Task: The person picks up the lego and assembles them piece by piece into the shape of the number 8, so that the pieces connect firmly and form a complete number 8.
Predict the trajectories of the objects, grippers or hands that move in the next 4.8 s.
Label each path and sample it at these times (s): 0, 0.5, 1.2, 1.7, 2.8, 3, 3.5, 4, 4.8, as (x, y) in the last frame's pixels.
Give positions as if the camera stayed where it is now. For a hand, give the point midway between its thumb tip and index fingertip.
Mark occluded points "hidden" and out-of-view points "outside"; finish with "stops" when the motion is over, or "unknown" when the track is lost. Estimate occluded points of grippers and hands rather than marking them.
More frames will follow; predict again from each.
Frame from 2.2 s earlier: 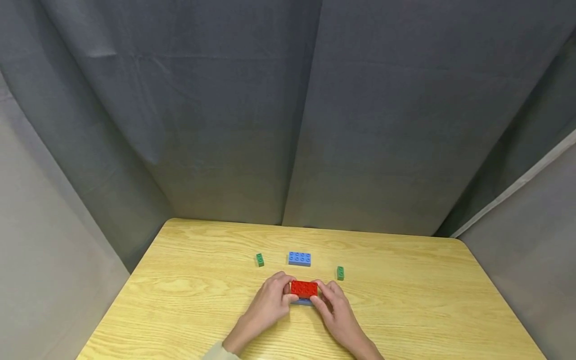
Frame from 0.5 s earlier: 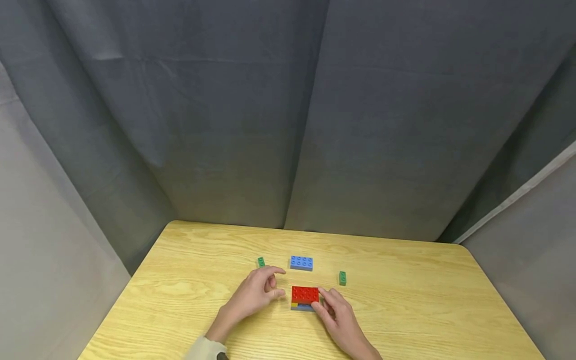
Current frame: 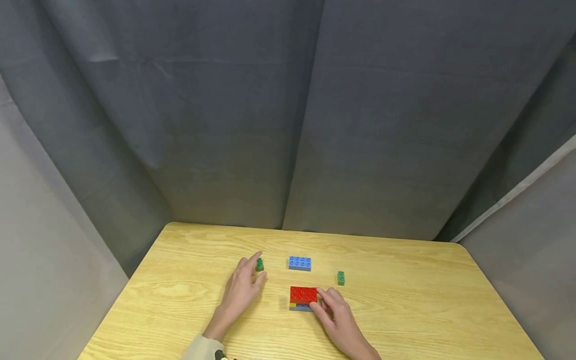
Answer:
small green lego brick: (260, 264) (259, 264) (260, 268) (262, 269) (266, 271) (267, 272) (274, 276) (278, 277) (289, 283)
left hand: (273, 261) (271, 262) (269, 266) (272, 269) (277, 271) (279, 271) (285, 275) (289, 276) (301, 284)

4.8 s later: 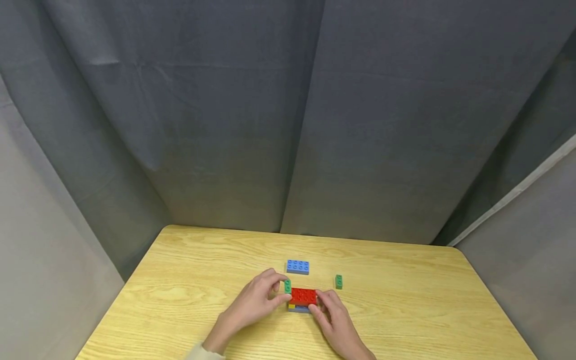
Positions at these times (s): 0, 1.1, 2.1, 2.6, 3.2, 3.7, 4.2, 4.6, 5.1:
right hand: (320, 293) (318, 293) (317, 294) (318, 294) (319, 295) (321, 295) (336, 287) (344, 284) (347, 282)

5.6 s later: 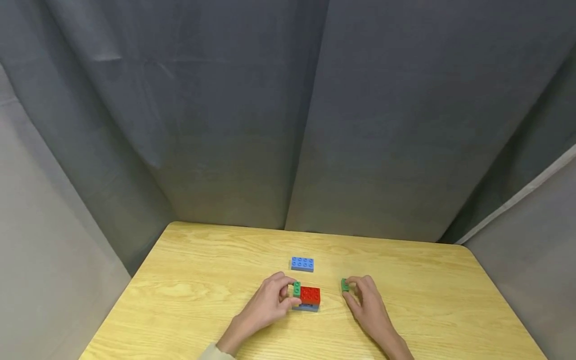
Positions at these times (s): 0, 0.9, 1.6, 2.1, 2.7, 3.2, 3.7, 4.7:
small green lego brick: (345, 285) (342, 286) (340, 286) (336, 286) (332, 286) (325, 288) (321, 290) (321, 290)
right hand: (351, 285) (348, 284) (346, 283) (343, 282) (338, 283) (332, 285) (328, 287) (326, 287)

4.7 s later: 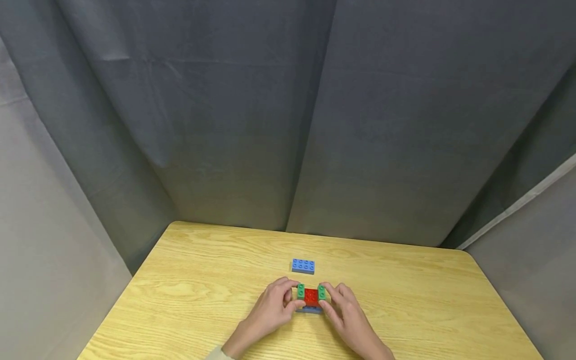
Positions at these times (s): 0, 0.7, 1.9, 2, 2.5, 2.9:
left hand: (312, 291) (312, 291) (310, 293) (309, 294) (299, 282) (296, 274)

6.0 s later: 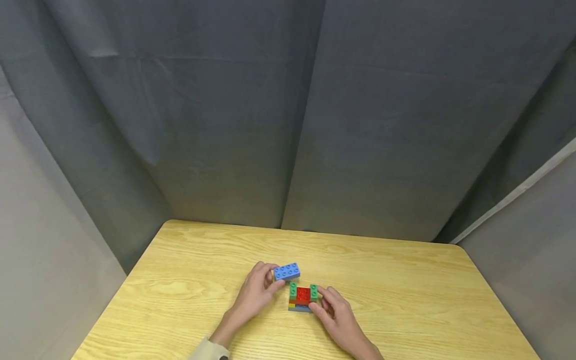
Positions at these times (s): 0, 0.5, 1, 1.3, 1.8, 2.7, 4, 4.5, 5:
blue 2x4 lego brick: (286, 272) (292, 270) (300, 277) (302, 281) (303, 284) (303, 287) stops
left hand: (290, 272) (295, 271) (302, 276) (305, 280) (305, 283) (304, 284) (307, 288) stops

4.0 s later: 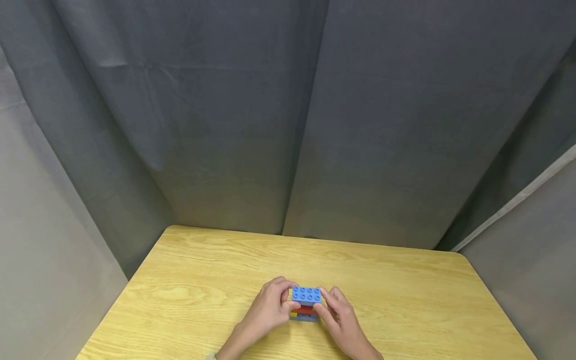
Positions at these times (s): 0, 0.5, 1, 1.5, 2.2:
blue 2x4 lego brick: (306, 296) (307, 296) (306, 296) (306, 296) (304, 283)

